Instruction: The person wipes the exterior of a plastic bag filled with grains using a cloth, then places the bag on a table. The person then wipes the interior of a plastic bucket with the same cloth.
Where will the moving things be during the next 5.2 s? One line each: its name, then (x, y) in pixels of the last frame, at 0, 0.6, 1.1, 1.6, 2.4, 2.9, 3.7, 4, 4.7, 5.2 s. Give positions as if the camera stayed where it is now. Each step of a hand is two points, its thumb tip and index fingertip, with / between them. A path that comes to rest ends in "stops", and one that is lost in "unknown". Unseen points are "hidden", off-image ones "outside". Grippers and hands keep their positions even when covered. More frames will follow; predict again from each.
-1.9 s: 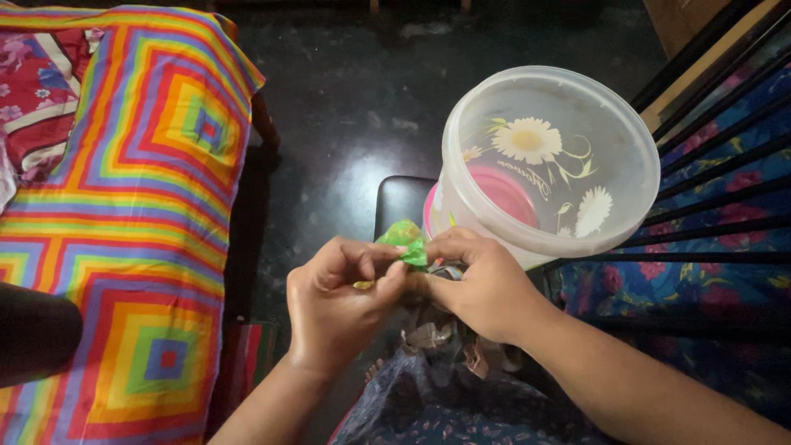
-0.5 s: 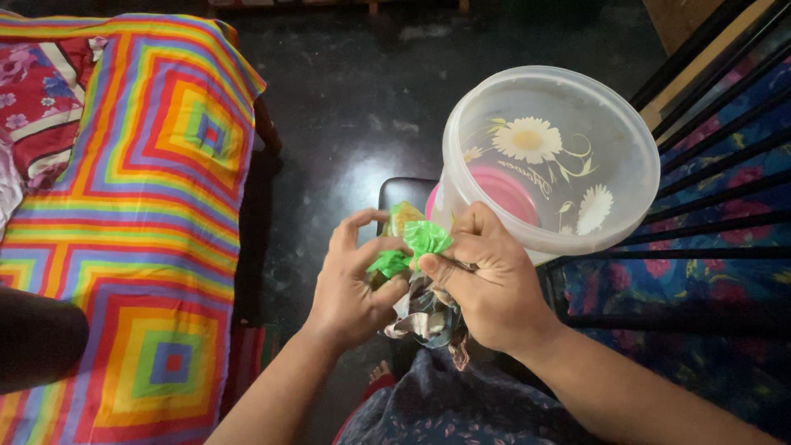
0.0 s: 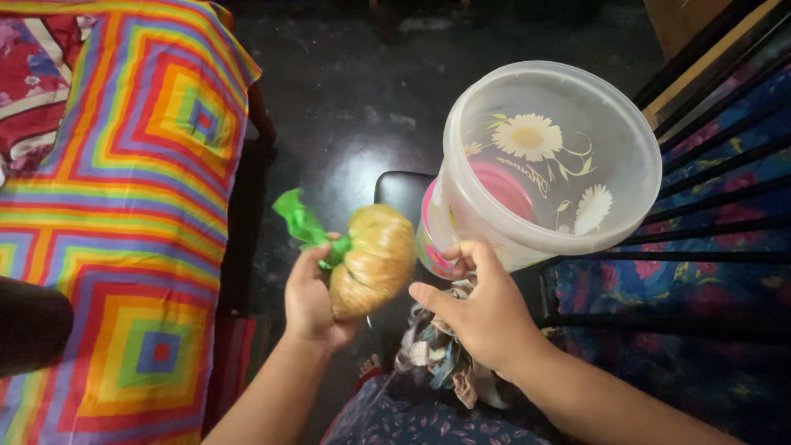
green plastic bag of yellow grains: (368, 260) (415, 235) (378, 280) (389, 288) (384, 277) (413, 232) (366, 251) (367, 229) (467, 267) (419, 269)
grey patterned cloth rag: (442, 344) (457, 343) (451, 268) (420, 240) (447, 274) (478, 241) (435, 257) (459, 269) (518, 334) (481, 332)
left hand: (322, 244)/(342, 239) (369, 236)/(385, 221) (336, 242)/(394, 235) (353, 240)/(402, 232) (313, 231)/(381, 222) (379, 228)/(393, 220) (323, 212)/(379, 194) (328, 194)/(354, 182) (415, 221)/(436, 198) (373, 226)/(418, 221)
right hand: (417, 288)/(441, 253) (416, 282)/(432, 216) (477, 201)/(473, 190) (411, 250)/(408, 228) (429, 266)/(410, 262) (444, 296)/(458, 230) (442, 299)/(423, 263) (470, 262)/(445, 243) (516, 246)/(464, 254) (453, 253)/(439, 263)

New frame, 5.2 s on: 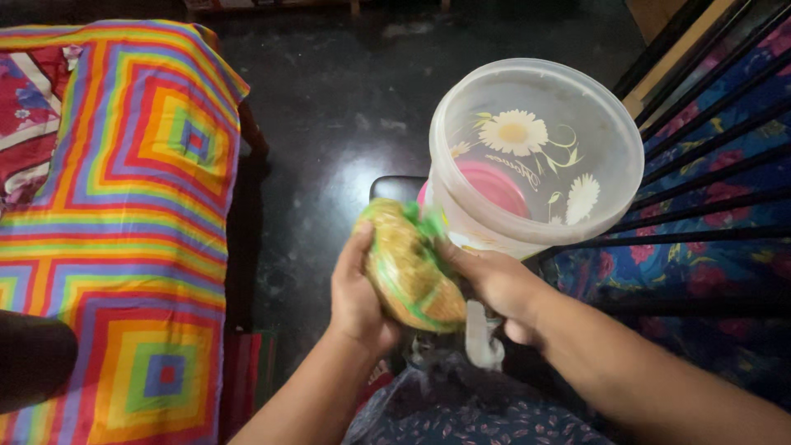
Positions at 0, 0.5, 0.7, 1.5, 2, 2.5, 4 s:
green plastic bag of yellow grains: (410, 266) (377, 230) (403, 309) (406, 221) (409, 219) (442, 206) (657, 91)
grey patterned cloth rag: (476, 324) (394, 299) (421, 263) (425, 163) (410, 157) (477, 128) (678, 149)
left hand: (362, 226)/(407, 218) (356, 237)/(404, 233) (367, 241)/(416, 234) (371, 167)/(409, 162) (362, 158)/(406, 146) (376, 147)/(436, 145) (632, 143)/(616, 81)
right hand: (444, 248)/(431, 260) (398, 336)/(386, 288) (414, 295)/(419, 247) (418, 201)/(425, 154) (396, 188)/(406, 142) (451, 173)/(451, 146) (674, 109)/(633, 106)

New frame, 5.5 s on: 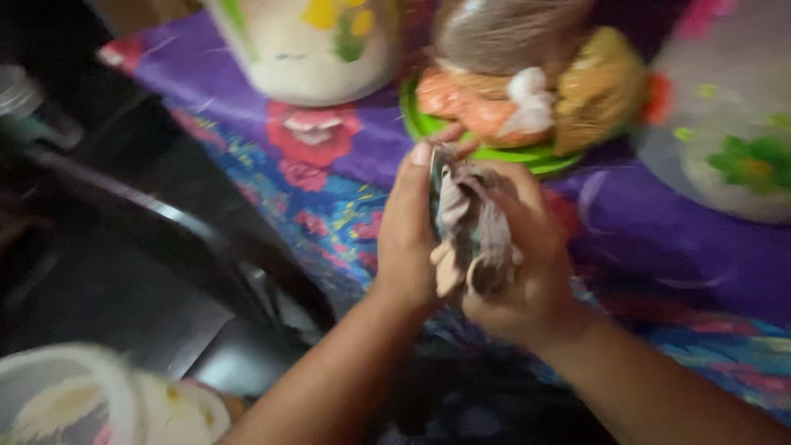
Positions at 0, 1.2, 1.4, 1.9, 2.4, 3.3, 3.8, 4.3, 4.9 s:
grey patterned cloth rag: (470, 229) (505, 201) (516, 217) (525, 237) (517, 302) (500, 192) (415, 284) (494, 246) (530, 213)
translucent plastic bucket with daisy print: (93, 400) (93, 400) (394, 201) (422, 180) (422, 183) (364, 190) (383, 189) (386, 206) (398, 188)
left hand: (416, 157)/(454, 136) (317, 197)/(252, 178) (331, 239)/(314, 195) (307, 242)/(287, 198) (271, 202)/(294, 178) (350, 226)/(329, 203) (311, 236)/(331, 207) (291, 257)/(322, 237) (292, 238)/(320, 222)
right hand: (447, 259)/(460, 182) (492, 184)/(502, 160) (496, 169)/(502, 172) (503, 210)/(496, 197) (509, 246)/(485, 253) (480, 203)/(494, 167) (413, 303)/(406, 296) (475, 252)/(483, 227) (492, 212)/(515, 191)

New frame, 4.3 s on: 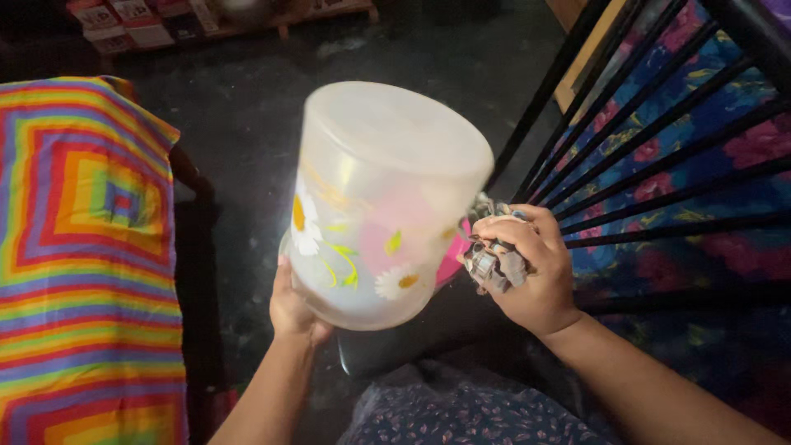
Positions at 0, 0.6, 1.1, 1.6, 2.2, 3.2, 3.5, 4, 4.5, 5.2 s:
grey patterned cloth rag: (494, 250) (532, 218) (494, 189) (431, 194) (376, 231) (362, 237) (400, 134) (372, 177) (366, 152) (292, 183)
translucent plastic bucket with daisy print: (383, 204) (397, 186) (377, 213) (412, 246) (435, 228) (443, 218) (443, 228) (414, 208) (339, 220) (346, 266)
left hand: (283, 252)/(316, 232) (285, 233)/(314, 217) (338, 215)/(318, 199) (368, 244)/(374, 219) (353, 232)/(380, 223) (417, 297)/(419, 265) (445, 306)/(431, 225) (432, 266)/(418, 215) (402, 319)/(388, 231) (386, 348)/(388, 280)
right hand: (474, 256)/(484, 231) (493, 215)/(519, 195) (485, 218)/(490, 172) (419, 193)/(416, 166) (374, 244)/(364, 211) (366, 267)/(344, 236) (391, 149)/(392, 124) (372, 191)/(357, 156) (362, 175)/(348, 134) (288, 221)/(281, 169)

